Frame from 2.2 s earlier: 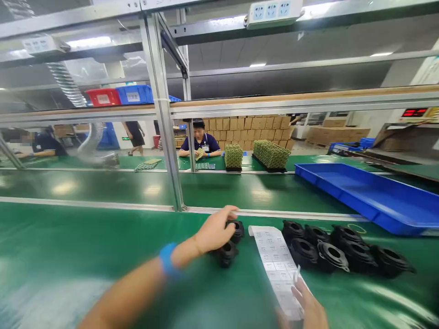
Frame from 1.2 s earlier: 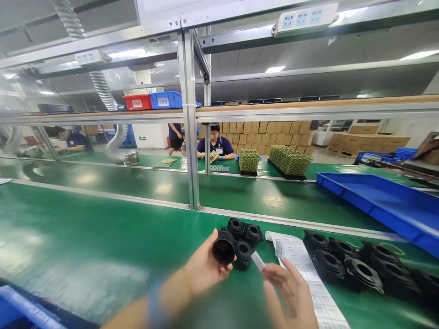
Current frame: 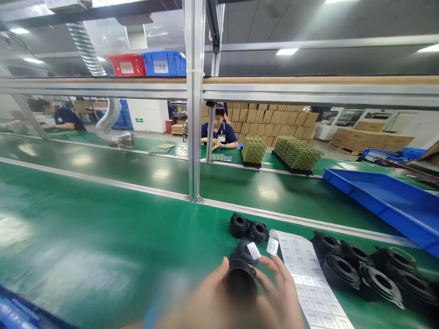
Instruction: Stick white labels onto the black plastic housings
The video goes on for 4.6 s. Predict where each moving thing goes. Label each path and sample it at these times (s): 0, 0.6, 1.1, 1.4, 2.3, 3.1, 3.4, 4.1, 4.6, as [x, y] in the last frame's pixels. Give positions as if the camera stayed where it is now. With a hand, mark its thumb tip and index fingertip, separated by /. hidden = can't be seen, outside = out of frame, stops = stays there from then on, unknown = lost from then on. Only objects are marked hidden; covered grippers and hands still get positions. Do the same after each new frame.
black plastic housing: [241, 281] [243, 280] [242, 278] [246, 282] [226, 253] [228, 264] stops
small white label: [254, 250] [256, 246] [251, 237] [253, 240] [245, 254] [242, 268] [238, 271] [235, 274] [235, 274]
small white label: [272, 246] [271, 243] [263, 230] [266, 231] [255, 224] [250, 235] [249, 236] [246, 238] [246, 238]
left hand: [233, 252]/[254, 279] [237, 277]/[253, 285] [235, 270]/[252, 276] [237, 270]/[251, 284] [222, 249]/[224, 243] [230, 261]/[223, 239] stops
right hand: [263, 289]/[271, 257] [258, 287]/[271, 255] [249, 276]/[263, 240] [249, 284]/[268, 241] [255, 247]/[261, 233] [248, 257]/[254, 243] [245, 261]/[254, 246] [242, 263]/[251, 247] [242, 264]/[251, 248]

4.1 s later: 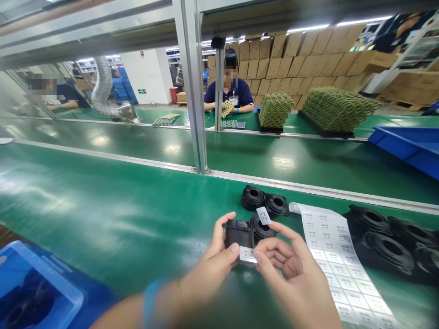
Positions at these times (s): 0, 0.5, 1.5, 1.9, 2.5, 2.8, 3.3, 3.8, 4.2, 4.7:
black plastic housing: [239, 240] [239, 240] [238, 240] [238, 239] [232, 240] [234, 243] [235, 242] [229, 227] [220, 209] [212, 205]
small white label: [248, 255] [247, 255] [247, 254] [246, 254] [234, 251] [229, 250] [233, 249] [225, 230] [220, 204] [220, 215]
small white label: [263, 216] [263, 216] [261, 218] [261, 218] [264, 205] [255, 206] [259, 204] [278, 201] [282, 202] [272, 200]
left hand: [240, 241]/[233, 215] [240, 241]/[234, 215] [242, 246]/[232, 215] [232, 235]/[232, 215] [237, 240]/[228, 215] [246, 252]/[238, 225] [239, 241]/[238, 222] [220, 211]/[232, 215] [209, 199]/[223, 204] [217, 212]/[210, 197]
right hand: [257, 246]/[268, 225] [258, 246]/[269, 226] [258, 248]/[266, 227] [258, 247]/[265, 227] [251, 252]/[267, 215] [242, 262]/[256, 216] [243, 258]/[259, 214] [248, 250]/[274, 210] [263, 233]/[281, 207] [259, 231]/[273, 206]

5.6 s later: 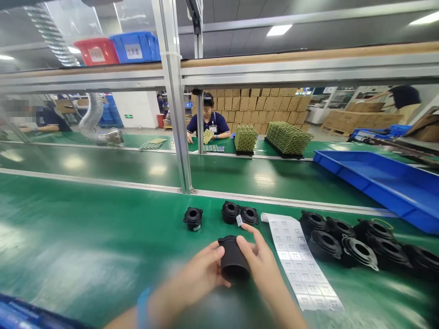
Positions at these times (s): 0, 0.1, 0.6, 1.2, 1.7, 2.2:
black plastic housing: [234, 259] [232, 258] [225, 250] [218, 241] [217, 243] [217, 245]
small white label: [239, 220] [236, 220] [228, 220] [238, 235] [227, 251] [222, 254]
left hand: [225, 247]/[230, 248] [222, 245]/[231, 250] [215, 236]/[224, 245] [211, 233]/[213, 232] [211, 236]/[212, 225] [215, 242]/[212, 226]
right hand: [239, 234]/[240, 227] [239, 235]/[238, 228] [227, 257]/[232, 227] [243, 235]/[244, 241] [231, 247]/[233, 258] [226, 251]/[229, 261]

